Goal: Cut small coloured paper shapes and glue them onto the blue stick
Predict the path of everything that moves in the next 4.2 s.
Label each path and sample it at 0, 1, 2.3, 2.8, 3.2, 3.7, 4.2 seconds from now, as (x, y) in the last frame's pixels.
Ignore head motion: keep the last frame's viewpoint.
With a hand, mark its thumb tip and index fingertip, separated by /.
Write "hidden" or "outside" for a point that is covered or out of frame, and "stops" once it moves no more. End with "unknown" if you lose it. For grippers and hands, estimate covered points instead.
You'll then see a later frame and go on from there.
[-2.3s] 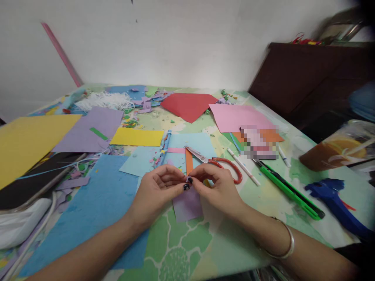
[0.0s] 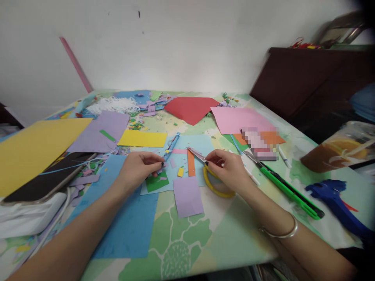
small purple paper piece: hidden (173, 157) (185, 175) (186, 174) (183, 176) (173, 163) (159, 150)
left hand: (164, 165)/(167, 163) (165, 157)/(166, 162) (188, 180)/(189, 181) (188, 181)/(190, 183) (185, 181)/(188, 185) (176, 166)/(176, 166) (163, 153)/(164, 154)
right hand: (211, 163)/(206, 162) (176, 158)/(175, 160) (190, 175)/(185, 174) (188, 177)/(186, 167) (191, 174)/(187, 166) (214, 176)/(218, 164) (215, 166)/(212, 150)

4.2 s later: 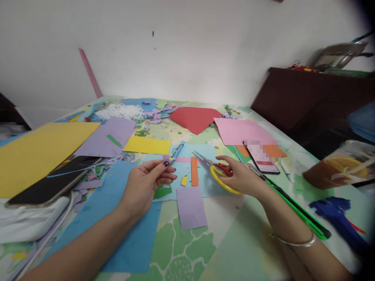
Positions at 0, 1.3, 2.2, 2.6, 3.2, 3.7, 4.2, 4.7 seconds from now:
scissors with red and yellow handles: (214, 166) (206, 190) (207, 191) (208, 190) (207, 179) (211, 175) (207, 182) (200, 191)
small purple paper piece: (166, 158) (171, 164) (170, 167) (170, 168) (194, 192) (193, 187) (182, 177) (172, 166)
left hand: (170, 162)/(171, 163) (173, 171)/(173, 176) (174, 172)/(171, 179) (176, 173)/(173, 180) (191, 191)/(199, 192) (190, 185)/(193, 190) (185, 179)/(186, 182) (176, 170)/(174, 172)
right hand: (219, 177)/(216, 160) (205, 219)/(202, 196) (207, 219)/(205, 199) (207, 219)/(207, 200) (198, 191)/(197, 181) (198, 188)/(201, 174) (196, 193)/(201, 180) (194, 199)/(198, 189)

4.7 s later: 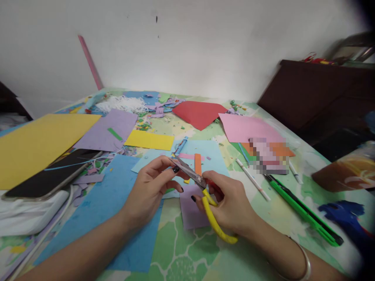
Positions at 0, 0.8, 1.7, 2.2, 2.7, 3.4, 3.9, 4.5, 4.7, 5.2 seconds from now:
left hand: (180, 167)/(178, 170) (180, 169)/(179, 171) (177, 168)/(177, 169) (176, 168)/(176, 168) (176, 167)/(176, 165) (165, 157)/(169, 157) (170, 162)/(171, 158) (166, 157)/(168, 156) (175, 160)/(173, 155) (177, 164)/(174, 162)

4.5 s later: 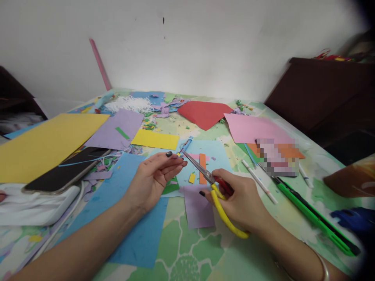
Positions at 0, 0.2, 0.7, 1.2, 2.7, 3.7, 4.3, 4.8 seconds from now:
scissors with red and yellow handles: (213, 187) (213, 186) (210, 188) (209, 189) (210, 190) (210, 190) (220, 178) (221, 176)
small purple paper piece: (180, 155) (181, 157) (181, 160) (181, 162) (182, 163) (182, 163) (197, 181) (205, 187)
left hand: (172, 156)/(174, 156) (180, 160)/(179, 154) (183, 163)/(179, 161) (184, 165)/(182, 164) (185, 165)/(182, 163) (185, 166)/(182, 164) (192, 182)/(197, 183) (197, 191)/(205, 189)
right hand: (204, 193)/(210, 184) (204, 192)/(211, 183) (202, 195)/(208, 184) (201, 194)/(207, 183) (201, 196)/(207, 186) (204, 196)/(208, 186) (205, 190)/(210, 178) (210, 191)/(211, 175)

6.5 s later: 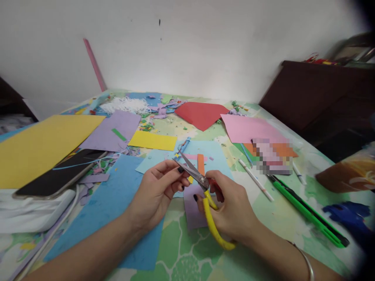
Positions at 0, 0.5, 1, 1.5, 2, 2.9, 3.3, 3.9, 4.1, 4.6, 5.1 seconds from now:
left hand: (186, 168)/(186, 167) (187, 170)/(186, 169) (187, 169)/(185, 167) (185, 169)/(184, 169) (184, 169)/(182, 170) (180, 163)/(179, 164) (184, 165)/(182, 160) (186, 169)/(186, 168) stops
right hand: (201, 196)/(204, 183) (200, 196)/(203, 184) (201, 196)/(203, 185) (201, 195)/(203, 185) (203, 196)/(205, 189) (206, 192)/(212, 188) (202, 194)/(208, 187) (199, 195)/(203, 183) (200, 195)/(203, 181) (200, 194)/(203, 183) (201, 196)/(203, 186)

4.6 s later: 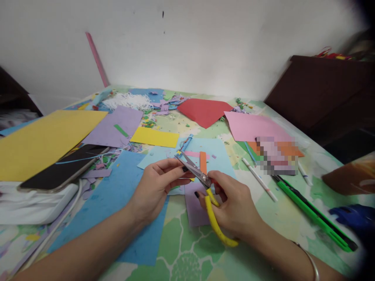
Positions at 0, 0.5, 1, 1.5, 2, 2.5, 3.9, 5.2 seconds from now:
scissors with red and yellow handles: (209, 189) (209, 190) (209, 190) (209, 190) (226, 166) (226, 165) (234, 171) (234, 171)
small purple paper piece: (186, 166) (185, 165) (184, 165) (182, 163) (185, 167) (196, 177) (202, 183) (201, 184)
left hand: (189, 167)/(189, 166) (188, 168)/(187, 167) (187, 167)/(185, 167) (184, 166)/(182, 166) (185, 164)/(186, 166) (195, 175)/(197, 175) (205, 187)/(207, 183) (202, 187)/(206, 184)
right hand: (202, 192)/(205, 181) (203, 194)/(206, 184) (203, 193)/(207, 185) (203, 195)/(208, 188) (226, 174)/(228, 166) (223, 170)/(219, 168) (204, 185)/(204, 188) (209, 186)/(205, 187)

